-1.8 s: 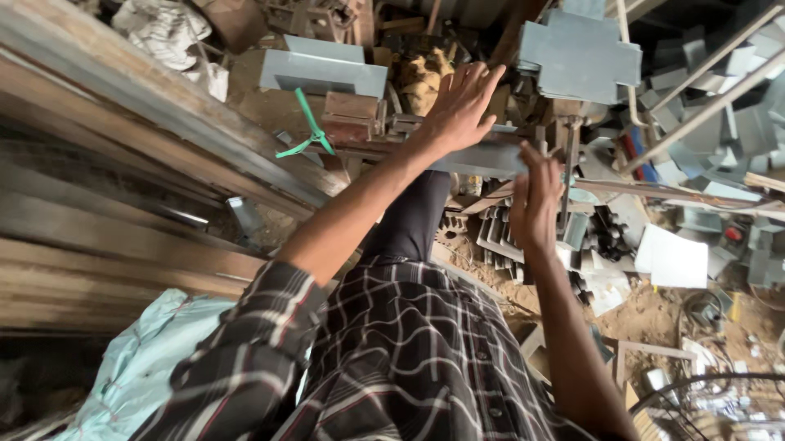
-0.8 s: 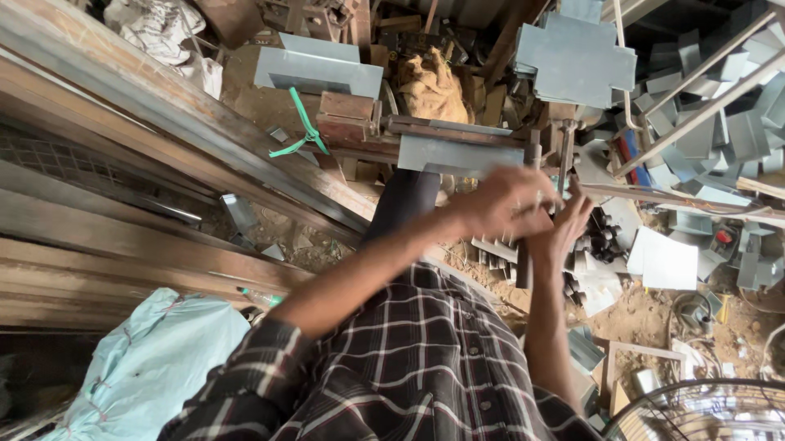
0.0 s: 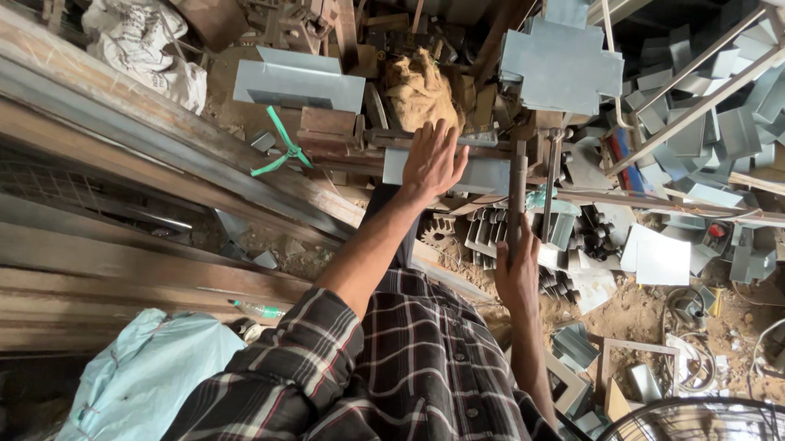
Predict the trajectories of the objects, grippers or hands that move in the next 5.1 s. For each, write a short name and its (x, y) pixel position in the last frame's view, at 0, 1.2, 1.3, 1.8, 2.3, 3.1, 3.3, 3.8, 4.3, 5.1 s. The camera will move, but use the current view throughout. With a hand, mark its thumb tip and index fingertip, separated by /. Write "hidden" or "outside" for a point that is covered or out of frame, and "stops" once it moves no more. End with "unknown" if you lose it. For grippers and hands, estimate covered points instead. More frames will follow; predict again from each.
hammer: hidden (571, 153) (578, 159) (551, 122) (545, 117) (540, 115) (533, 118) (534, 125) (536, 120) (536, 132)
left hand: (468, 146)/(453, 126) (454, 152)/(446, 138) (454, 148)/(447, 131) (455, 153)/(445, 135) stops
right hand: (503, 243)/(528, 215) (559, 156)/(568, 156) (573, 148)/(578, 144) (533, 135)/(530, 126) (520, 118)/(514, 112) (519, 109)/(509, 97) (516, 108)/(508, 95) (520, 111)/(505, 102) (513, 122)/(497, 112) (521, 122)/(508, 111)

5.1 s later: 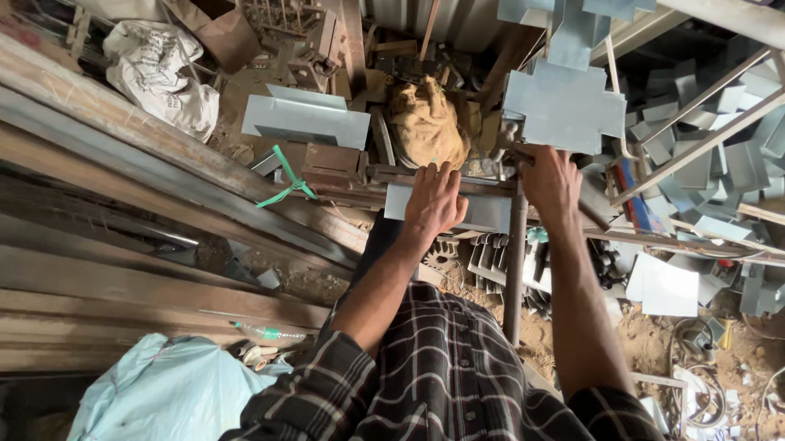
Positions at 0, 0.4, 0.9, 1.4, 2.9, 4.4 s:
hammer: (545, 175) (550, 174) (546, 168) (559, 164) (548, 187) (542, 182)

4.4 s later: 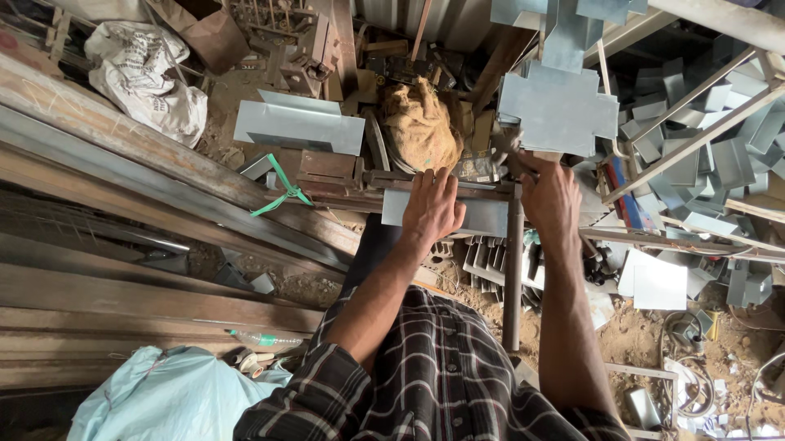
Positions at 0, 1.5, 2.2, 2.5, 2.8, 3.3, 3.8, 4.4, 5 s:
hammer: (545, 186) (553, 169) (541, 196) (541, 199) (533, 205) (520, 213) (524, 210) (567, 168) (580, 156)
right hand: (531, 175)/(531, 157) (534, 159)/(531, 134) (519, 190)/(515, 172) (516, 192)/(510, 174) (514, 200)/(512, 185) (503, 212)/(506, 186) (514, 202)/(510, 180) (554, 153)/(553, 135) (572, 141)/(574, 124)

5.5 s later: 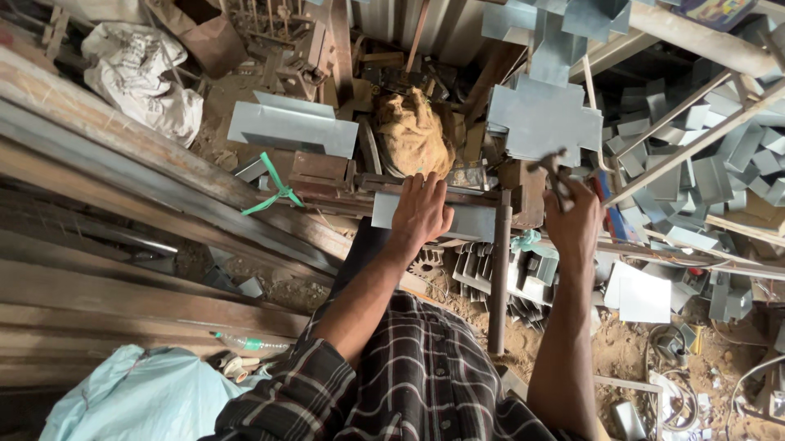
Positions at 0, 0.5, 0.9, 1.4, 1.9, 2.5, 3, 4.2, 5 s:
folded sheet metal piece: (434, 217) (434, 217) (434, 217) (435, 218) (434, 225) (441, 220) (445, 190) (438, 233) (254, 136)
rusty pipe lever of the bending brake: (499, 273) (499, 273) (499, 273) (499, 273) (499, 273) (529, 262) (550, 140) stops
thin metal clamp handle: hidden (539, 216) (539, 214) (538, 230) (535, 254) (545, 243) stops
left hand: (442, 205)/(435, 188) (445, 200)/(437, 183) (442, 202)/(434, 185) (443, 201)/(436, 183) (453, 205)/(439, 184) (440, 242)/(467, 209) (458, 209)/(468, 152) (420, 247)/(427, 223) (274, 149)/(263, 139)
right hand: (554, 191)/(560, 173) (533, 226)/(542, 220) (529, 219)/(537, 213) (546, 247)/(560, 244) (521, 309)/(503, 316) (589, 274)/(545, 258) (509, 208)/(531, 186) (473, 274)/(487, 283) (421, 232)/(463, 193)

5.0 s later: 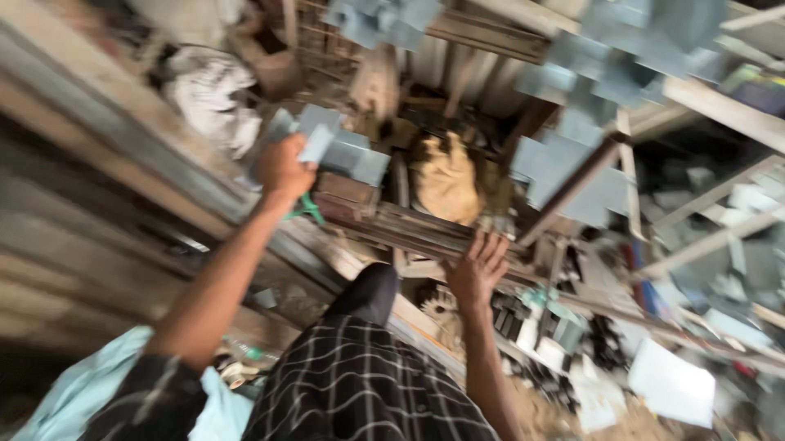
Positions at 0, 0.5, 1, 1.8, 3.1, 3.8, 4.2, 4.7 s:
folded sheet metal piece: (298, 147) (304, 159) (305, 169) (306, 162) stops
left hand: (313, 161)/(305, 151) (327, 161)/(328, 148) (326, 162)/(329, 154) (338, 171)/(325, 148) (380, 260)/(397, 221) (361, 347)/(359, 352) (346, 291)/(361, 301) (382, 276)/(400, 236)
right hand: (436, 261)/(482, 230) (441, 262)/(485, 228) (447, 259)/(486, 226) (445, 262)/(486, 228) (580, 215)/(595, 196) (562, 215)/(566, 201) (575, 218)/(567, 208) (516, 220)/(522, 213)

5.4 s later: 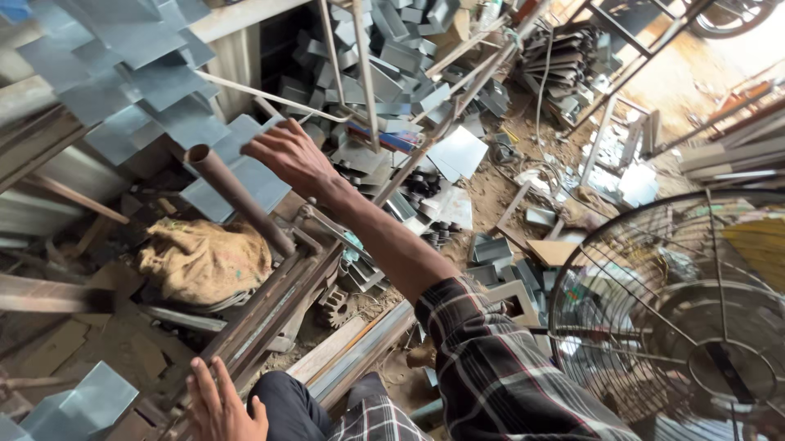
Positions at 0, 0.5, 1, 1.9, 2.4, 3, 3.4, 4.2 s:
flat cross-shaped metal sheet: (243, 165) (321, 121) (363, 271) (232, 366) (260, 372) (265, 349) (257, 333) (245, 318)
left hand: (254, 398)/(215, 357) (257, 399)/(216, 365) (230, 403)/(250, 370) outside/(206, 435) (216, 431)/(226, 414) (225, 396)/(227, 385) (213, 373)/(218, 365) (193, 358)/(199, 351)
right hand: (257, 157)/(243, 146) (350, 113)/(349, 106) (420, 260)/(414, 256) (348, 280)/(303, 283) (307, 301)/(311, 292) (311, 282)/(316, 261) (303, 272)/(307, 256) (284, 255)/(289, 244)

